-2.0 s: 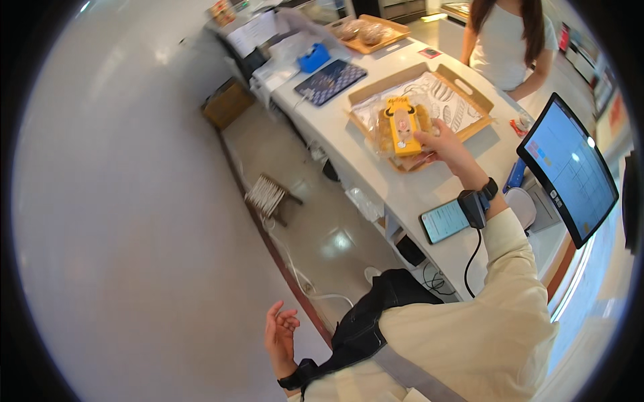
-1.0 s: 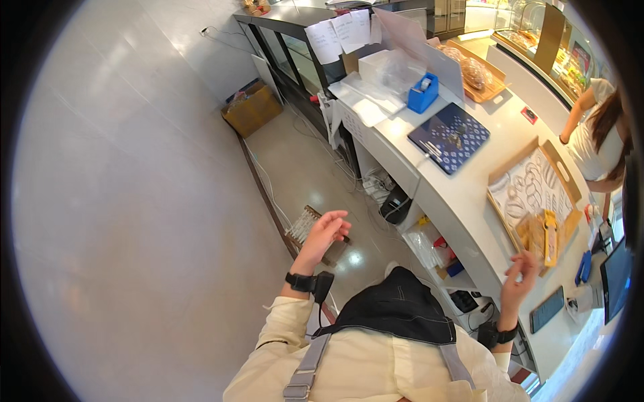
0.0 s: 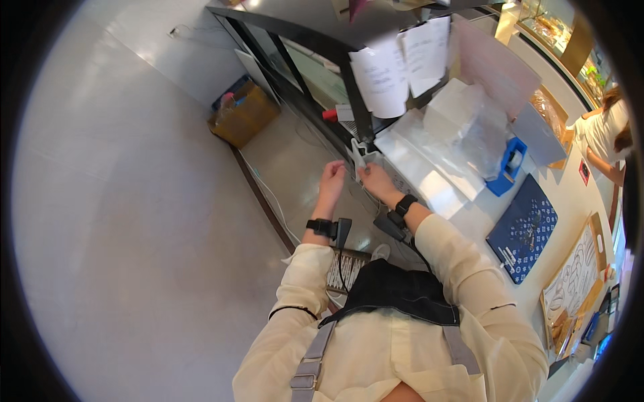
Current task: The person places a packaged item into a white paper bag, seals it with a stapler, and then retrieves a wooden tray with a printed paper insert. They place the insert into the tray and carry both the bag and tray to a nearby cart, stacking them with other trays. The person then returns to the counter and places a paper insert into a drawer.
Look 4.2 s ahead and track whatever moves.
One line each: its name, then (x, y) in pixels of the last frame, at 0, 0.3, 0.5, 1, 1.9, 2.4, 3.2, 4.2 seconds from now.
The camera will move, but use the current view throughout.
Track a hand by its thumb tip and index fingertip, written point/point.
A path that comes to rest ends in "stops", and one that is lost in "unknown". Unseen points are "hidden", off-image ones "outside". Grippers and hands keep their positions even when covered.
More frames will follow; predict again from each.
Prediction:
white bakery bag with blue print: hidden hidden hidden hidden hidden (361, 166) (371, 171) (458, 300)
left hand: (344, 166)/(344, 162) (355, 165)/(351, 159) (350, 157)/(347, 144) (351, 161)/(352, 154) (348, 164)/(348, 163) (350, 167)/(349, 163) (367, 168)/(361, 161) (437, 310)/(445, 300)
right hand: (360, 169)/(366, 172) (360, 173)/(363, 177) (346, 166)/(348, 171) (349, 169)/(352, 168) (351, 171)/(355, 173) (359, 177)/(360, 177) (367, 195)/(371, 195) (436, 334)/(436, 335)

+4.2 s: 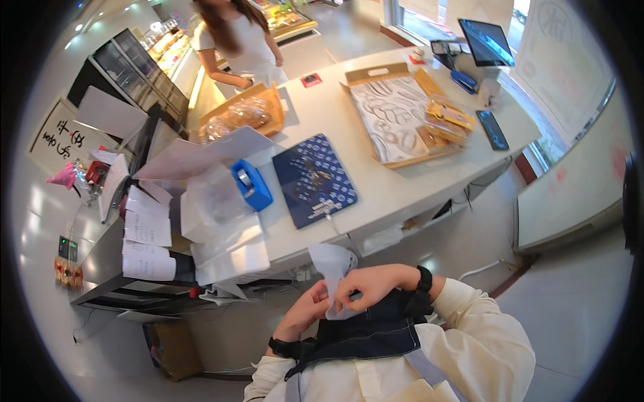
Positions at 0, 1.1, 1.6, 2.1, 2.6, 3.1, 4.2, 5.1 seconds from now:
white bakery bag with blue print: (334, 275) (390, 270) (399, 285) (396, 288) (398, 277) (405, 250) (391, 301) (374, 261)
left hand: (336, 298)/(340, 283) (396, 270)/(388, 262) (401, 278)/(395, 278) (394, 279)/(395, 282) (378, 268)/(382, 269) (331, 263)/(339, 261) (416, 339)/(406, 342) (329, 286)/(339, 264)
right hand: (354, 308)/(357, 307) (405, 277)/(406, 265) (410, 280)/(409, 273) (404, 285)/(412, 283) (417, 273)/(426, 277) (470, 228)/(476, 232) (372, 278)/(361, 264) (371, 255)/(363, 235)

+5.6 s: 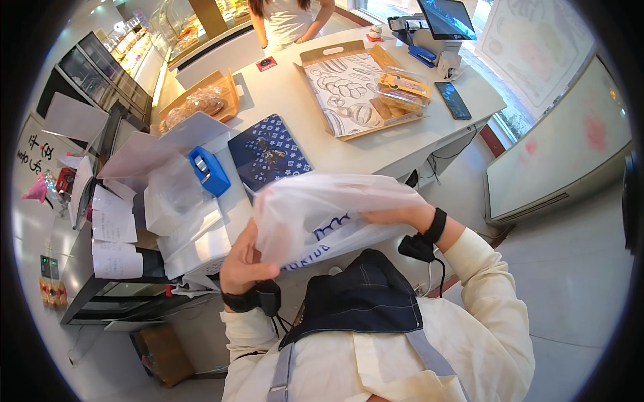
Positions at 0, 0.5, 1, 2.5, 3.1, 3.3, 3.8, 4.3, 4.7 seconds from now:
pastry box with yellow cow label: (404, 88) (404, 88) (404, 88) (339, 88) (357, 67) stops
clear box of small round buns: (397, 108) (397, 108) (397, 108) (397, 108) (397, 108) (397, 108) (394, 115) (374, 58) (353, 89)
white bakery bag with blue print: (332, 216) (293, 63) (323, 69) (339, 76) (348, 76) (361, 76) (358, 74) (342, 70) (343, 69)
left hand: (277, 268)/(270, 205) (195, 108)/(212, 73) (295, 86)/(287, 85) (292, 76)/(296, 71) (323, 91)/(316, 71) (329, 85)/(314, 75) (322, 91)/(321, 86) (320, 81)/(321, 76) (295, 70)/(300, 60)
right hand: (359, 207)/(344, 194) (396, 69)/(396, 67) (391, 76)/(393, 79) (349, 89)/(353, 84) (366, 67)/(348, 60) (406, 82)/(402, 73) (399, 111)/(391, 100) (389, 52)/(368, 38) (348, 79)/(338, 82)

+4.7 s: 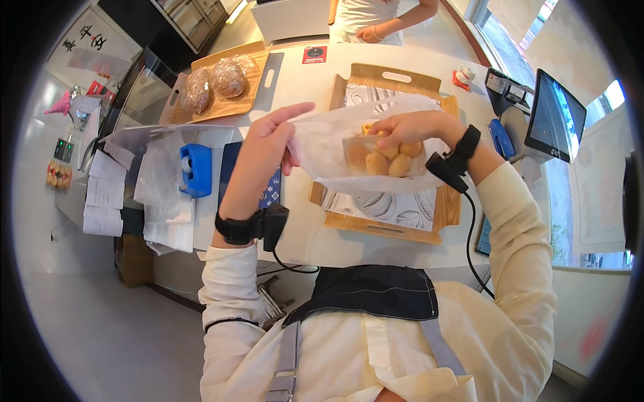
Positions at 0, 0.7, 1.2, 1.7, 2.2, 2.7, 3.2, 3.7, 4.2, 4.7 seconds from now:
white bakery bag with blue print: (362, 149) (367, 138) (378, 156) (383, 158) (396, 160) (402, 174) (409, 182) (418, 177) (412, 179) (406, 178)
left hand: (291, 129)/(312, 108) (262, 121)/(287, 97) (261, 121)/(288, 93) (300, 181)/(290, 163) (280, 136)/(258, 136) (307, 174)/(306, 168) (321, 170)/(307, 164) (307, 142)/(295, 152) (302, 135)/(293, 146) (289, 148)/(280, 156)
right hand: (379, 147)/(373, 135) (487, 115)/(481, 116) (486, 141)/(490, 141) (474, 155)/(460, 122) (493, 131)/(500, 127) (496, 169)/(502, 164) (501, 179)/(513, 143) (493, 168)/(502, 153) (517, 164)/(507, 156) (500, 148)/(513, 140)

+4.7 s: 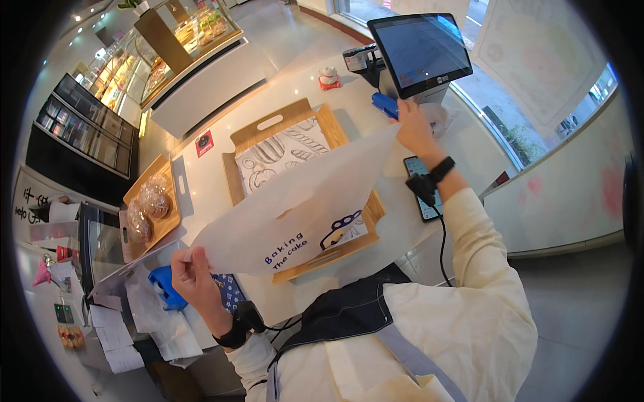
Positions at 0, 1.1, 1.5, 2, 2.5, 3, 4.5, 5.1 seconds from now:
white bakery bag with blue print: (300, 213) (284, 222) (298, 212) (298, 216) (313, 198) (312, 197) (297, 215) (259, 221)
blue stapler: (386, 106) (415, 198) (215, 200) (219, 202) (184, 214) (183, 222) (479, 174) (385, 133)
left hand: (197, 248)/(196, 257) (210, 243)/(208, 251) (213, 242)/(211, 248) (238, 248)/(212, 239) (231, 241)/(201, 231) (231, 247)/(197, 237) (239, 223)/(198, 196) (338, 162)/(334, 163)
right hand: (393, 115)/(400, 99) (442, 207)/(454, 123) (194, 234)/(199, 180) (195, 223)/(199, 191) (181, 222)/(187, 223) (185, 233)/(192, 237) (520, 201)/(481, 144) (418, 146)/(378, 105)

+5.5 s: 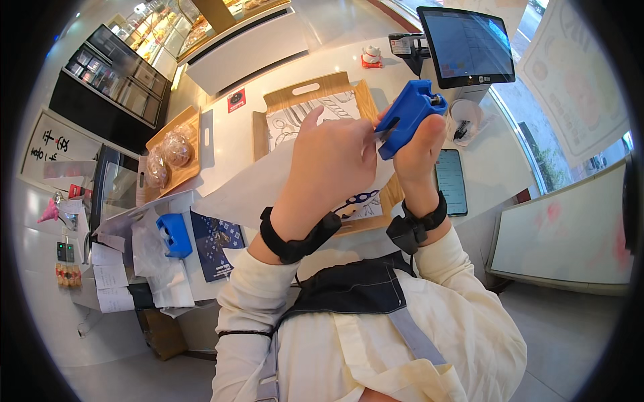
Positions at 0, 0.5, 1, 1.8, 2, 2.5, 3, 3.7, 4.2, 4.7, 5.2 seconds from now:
white bakery bag with blue print: (274, 186) (273, 187) (272, 194) (345, 172) (343, 179) stops
blue stapler: (410, 118) (410, 120) (415, 123) (519, 149) (511, 159) (502, 159) (490, 169) stops
black plastic spoon: hidden hidden hidden hidden hidden hidden hidden hidden hidden (144, 220) (208, 257)
crumpled translucent plastic sheet: (147, 244) (147, 244) (147, 244) (147, 244) (147, 244) (147, 244) (147, 244) (122, 232) (125, 242) (125, 242) hidden
left hand: (375, 143)/(368, 140) (382, 162)/(375, 134) (381, 166)/(379, 140) (372, 138)/(364, 133) (354, 145)/(350, 127) (204, 271)/(194, 262) (164, 263)/(146, 257) (126, 231)/(127, 223) (168, 229)/(169, 227) (154, 232)/(148, 228) (202, 275)/(195, 270)
right hand: (440, 117)/(398, 100) (446, 125)/(393, 103) (457, 125)/(395, 115) (549, 148)/(523, 129) (521, 145)/(511, 147) (497, 139)/(504, 152) (534, 138)/(536, 124) (517, 243)/(523, 229) (502, 261)/(505, 250) (501, 257)/(504, 246) (373, 268)/(375, 252)

